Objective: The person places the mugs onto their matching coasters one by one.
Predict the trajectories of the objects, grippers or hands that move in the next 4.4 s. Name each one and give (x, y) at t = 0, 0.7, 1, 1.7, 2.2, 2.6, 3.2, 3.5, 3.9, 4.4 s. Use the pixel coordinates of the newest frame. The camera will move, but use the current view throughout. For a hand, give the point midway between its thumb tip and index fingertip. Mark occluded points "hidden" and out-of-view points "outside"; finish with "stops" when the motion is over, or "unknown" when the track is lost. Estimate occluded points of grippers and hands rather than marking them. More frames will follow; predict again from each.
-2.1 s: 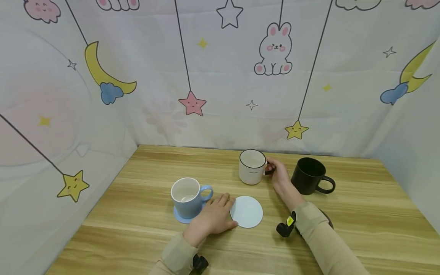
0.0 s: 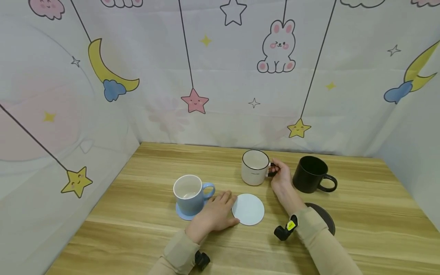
white mug with black rim and handle: (255, 167) (256, 167) (256, 169) (256, 173) (255, 176) (257, 177) (256, 183) (255, 186) (254, 190) (253, 195)
right hand: (270, 161) (272, 163) (272, 164) (273, 168) (274, 171) (275, 172) (275, 176) (274, 177) (273, 179) (272, 184)

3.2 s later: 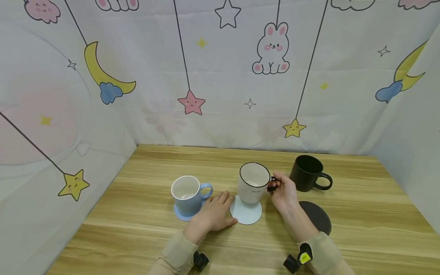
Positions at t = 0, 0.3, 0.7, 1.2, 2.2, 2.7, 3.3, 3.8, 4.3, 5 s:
white mug with black rim and handle: (253, 183) (252, 186) (251, 190) (250, 194) (249, 199) stops
right hand: (272, 175) (270, 177) (269, 179) (269, 183) (267, 187) (267, 188) (265, 188) (263, 190) (261, 188) (264, 185)

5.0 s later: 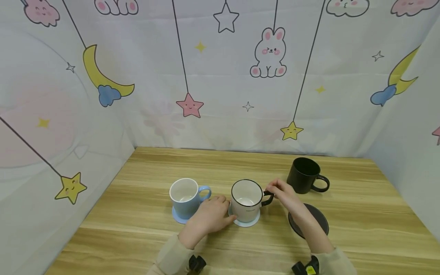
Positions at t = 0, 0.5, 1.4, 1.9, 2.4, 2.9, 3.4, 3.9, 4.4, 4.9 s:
left hand: (228, 210) (227, 207) (230, 194) (243, 193) (253, 193) (268, 198) (280, 201) (288, 204) (291, 208) (295, 211)
right hand: (262, 187) (267, 183) (277, 179) (284, 177) (303, 175) (317, 173) (316, 175) (323, 173) stops

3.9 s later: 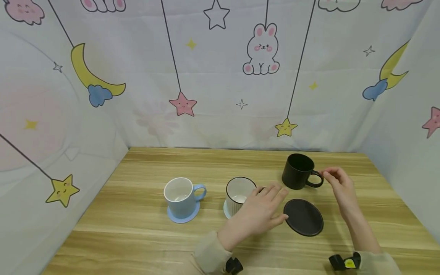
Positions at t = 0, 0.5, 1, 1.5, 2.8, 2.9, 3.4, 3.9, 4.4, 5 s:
left hand: (282, 201) (285, 204) (289, 207) (291, 208) (291, 209) stops

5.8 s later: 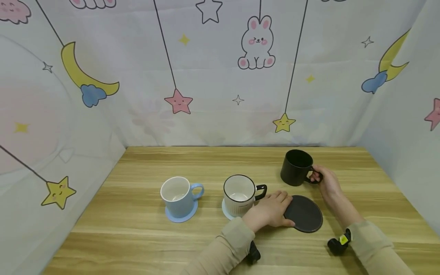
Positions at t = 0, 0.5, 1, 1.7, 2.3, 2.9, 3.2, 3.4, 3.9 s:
black mug: (296, 167) (296, 168) (295, 167) (295, 168) (297, 170) (301, 174) (303, 176) (304, 178) (307, 182)
right hand: (308, 167) (309, 168) (309, 168) (310, 168) (313, 171) (318, 174) (321, 177) (323, 179) (328, 183)

